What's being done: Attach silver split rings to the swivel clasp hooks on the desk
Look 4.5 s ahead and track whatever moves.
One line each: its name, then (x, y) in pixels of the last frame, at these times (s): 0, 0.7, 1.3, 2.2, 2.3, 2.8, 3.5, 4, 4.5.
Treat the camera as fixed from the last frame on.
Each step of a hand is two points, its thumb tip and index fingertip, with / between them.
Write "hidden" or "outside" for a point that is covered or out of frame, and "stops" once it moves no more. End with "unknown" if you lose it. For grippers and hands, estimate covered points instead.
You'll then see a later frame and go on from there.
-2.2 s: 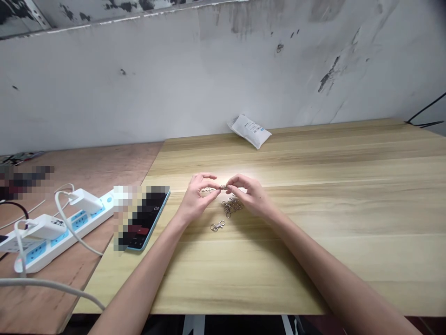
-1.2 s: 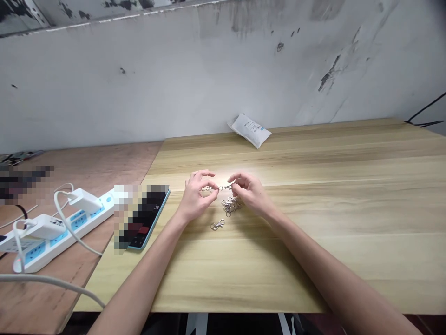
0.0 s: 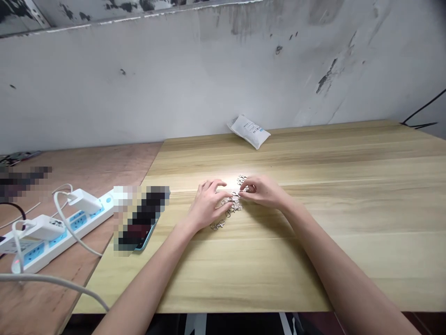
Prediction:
silver swivel clasp: hidden (234, 196) (232, 200) (229, 194) (230, 192) (226, 191) stops
left hand: (231, 203)/(233, 199) (228, 200)/(232, 193) (230, 202)/(232, 201) (226, 195)/(226, 192) (227, 194)/(227, 191) (222, 193)/(225, 194) (219, 190)/(221, 191) (220, 189)/(221, 191) (223, 191)/(225, 193)
right hand: (241, 192)/(242, 192) (239, 192)/(235, 196) (234, 201)/(237, 205) (230, 191)/(230, 187) (228, 190)/(229, 187) (226, 189)/(226, 186) (230, 189)/(227, 191) (225, 193)/(227, 196) (225, 200)/(221, 202)

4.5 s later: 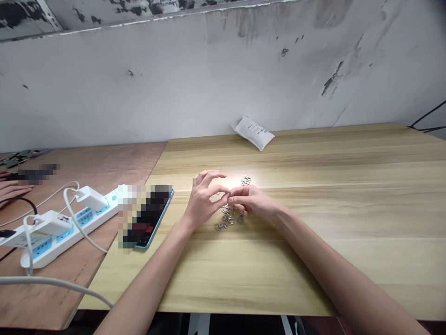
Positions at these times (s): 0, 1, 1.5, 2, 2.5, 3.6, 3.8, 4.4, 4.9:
silver swivel clasp: (229, 195) (230, 187) (241, 188) (241, 193) hidden hidden hidden hidden hidden
silver swivel clasp: hidden hidden (227, 209) (227, 210) (230, 195) (220, 195) (237, 194) hidden hidden
silver swivel clasp: hidden hidden hidden hidden hidden hidden (226, 211) (227, 208) (227, 197)
silver split ring: (228, 194) (225, 189) (217, 192) hidden hidden hidden hidden hidden hidden
left hand: (227, 192)/(229, 194) (223, 191)/(224, 194) (215, 192)/(216, 195) (233, 209)/(233, 214) (226, 190)/(229, 194) (219, 190)/(218, 193) (216, 192)/(217, 194) (225, 203)/(224, 209) (227, 193)/(227, 201)
right hand: (229, 200)/(225, 202) (236, 186)/(228, 187) (244, 185)/(240, 187) (245, 183)/(239, 184) (228, 200)/(226, 203) (228, 200)/(223, 205) (240, 194)/(234, 196) (235, 196)/(231, 196) (230, 199)/(233, 202)

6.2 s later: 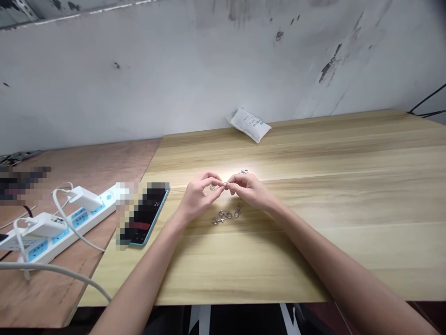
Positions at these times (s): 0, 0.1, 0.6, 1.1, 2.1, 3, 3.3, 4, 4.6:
silver swivel clasp: (226, 215) (226, 215) (226, 215) (226, 215) (226, 215) (226, 215) (226, 215) (226, 209) (223, 199)
left hand: (224, 188)/(226, 188) (223, 188)/(226, 188) (221, 187)/(223, 188) (216, 180)/(216, 182) (214, 188)/(214, 189) (228, 215)/(227, 215) (227, 195)/(229, 194) (224, 205)/(226, 210) (222, 201)/(224, 204)
right hand: (227, 185)/(228, 193) (227, 185)/(228, 193) (225, 187)/(227, 196) (228, 183)/(221, 184) (228, 188)/(224, 191) (244, 172)/(240, 167) (238, 176)/(233, 170) (242, 183)/(233, 185) (227, 199)/(225, 203)

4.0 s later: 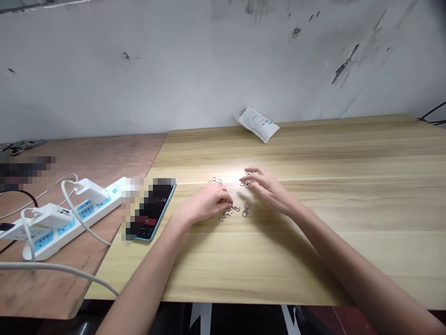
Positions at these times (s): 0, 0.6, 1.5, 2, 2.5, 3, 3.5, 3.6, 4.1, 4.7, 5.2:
silver swivel clasp: (234, 207) (231, 197) (233, 190) (237, 190) (235, 190) (231, 184) (237, 185) (233, 188) (235, 186) (239, 185) (232, 191)
left hand: (232, 204)/(233, 208) (229, 199)/(231, 203) (232, 190)/(232, 193) (235, 191)/(237, 194) (231, 190)/(233, 193) (227, 185)/(229, 186) (231, 186)/(232, 188) (229, 186)/(231, 188) (229, 183)/(230, 185) (229, 183)/(231, 185) (226, 189)/(228, 193)
right hand: (251, 182)/(241, 184) (234, 198)/(232, 202) (237, 190)/(234, 194) (239, 190)/(236, 195) (238, 191)/(235, 194) (240, 190)/(234, 188) (244, 186)/(236, 186) (239, 199)/(232, 202) (237, 189)/(235, 196) (247, 187)/(246, 190) (235, 200)/(230, 208)

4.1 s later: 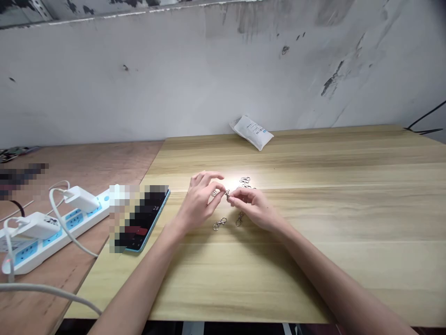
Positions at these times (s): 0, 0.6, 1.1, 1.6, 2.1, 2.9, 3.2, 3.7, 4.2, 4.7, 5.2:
silver swivel clasp: (228, 195) (233, 193) (225, 199) (241, 199) hidden hidden hidden hidden hidden hidden hidden
silver swivel clasp: (220, 223) (220, 223) (220, 223) (220, 223) (225, 217) (229, 210) (228, 208) (227, 209) (224, 203) (227, 202) (228, 200)
left hand: (222, 191)/(224, 193) (223, 191)/(225, 193) (221, 197)/(222, 201) (224, 225)/(219, 220) (223, 222)/(222, 219) (228, 205)/(229, 206) (225, 204)/(230, 207) (227, 208)/(228, 212) (220, 203)/(222, 207) (226, 197)/(227, 201) (226, 198)/(226, 201)
right hand: (231, 197)/(229, 204) (241, 195)/(241, 198) (229, 209)/(224, 216) (245, 198)/(243, 200) (233, 212)/(229, 212) (231, 206)/(231, 209) (232, 203)/(231, 207) (232, 204)/(230, 208) (232, 205)/(231, 209) (229, 204)/(227, 212) (226, 206)/(229, 213)

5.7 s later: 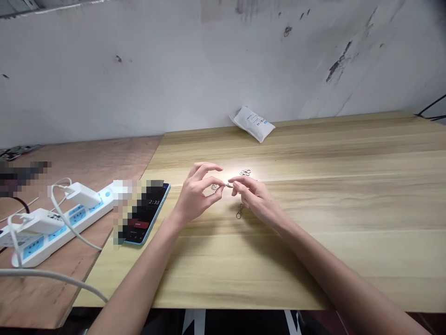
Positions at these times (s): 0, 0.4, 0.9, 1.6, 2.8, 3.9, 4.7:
silver swivel clasp: (229, 185) (229, 189) (228, 188) (223, 191) (235, 175) stops
silver swivel clasp: (240, 211) (240, 211) (240, 211) (240, 211) hidden (233, 192) (229, 200)
silver split ring: (226, 185) (227, 189) (226, 188) (219, 191) hidden hidden hidden
left hand: (222, 186)/(225, 188) (224, 189)/(227, 191) (226, 186)/(228, 189) (218, 190)/(218, 193) (231, 200)/(230, 205) (231, 187)/(232, 192) (231, 197)/(229, 203)
right hand: (235, 184)/(227, 184) (231, 190)/(230, 197) (229, 195)/(226, 197) (231, 193)/(223, 194) (242, 188)/(237, 188) (232, 188)/(234, 200) (232, 198)/(235, 213)

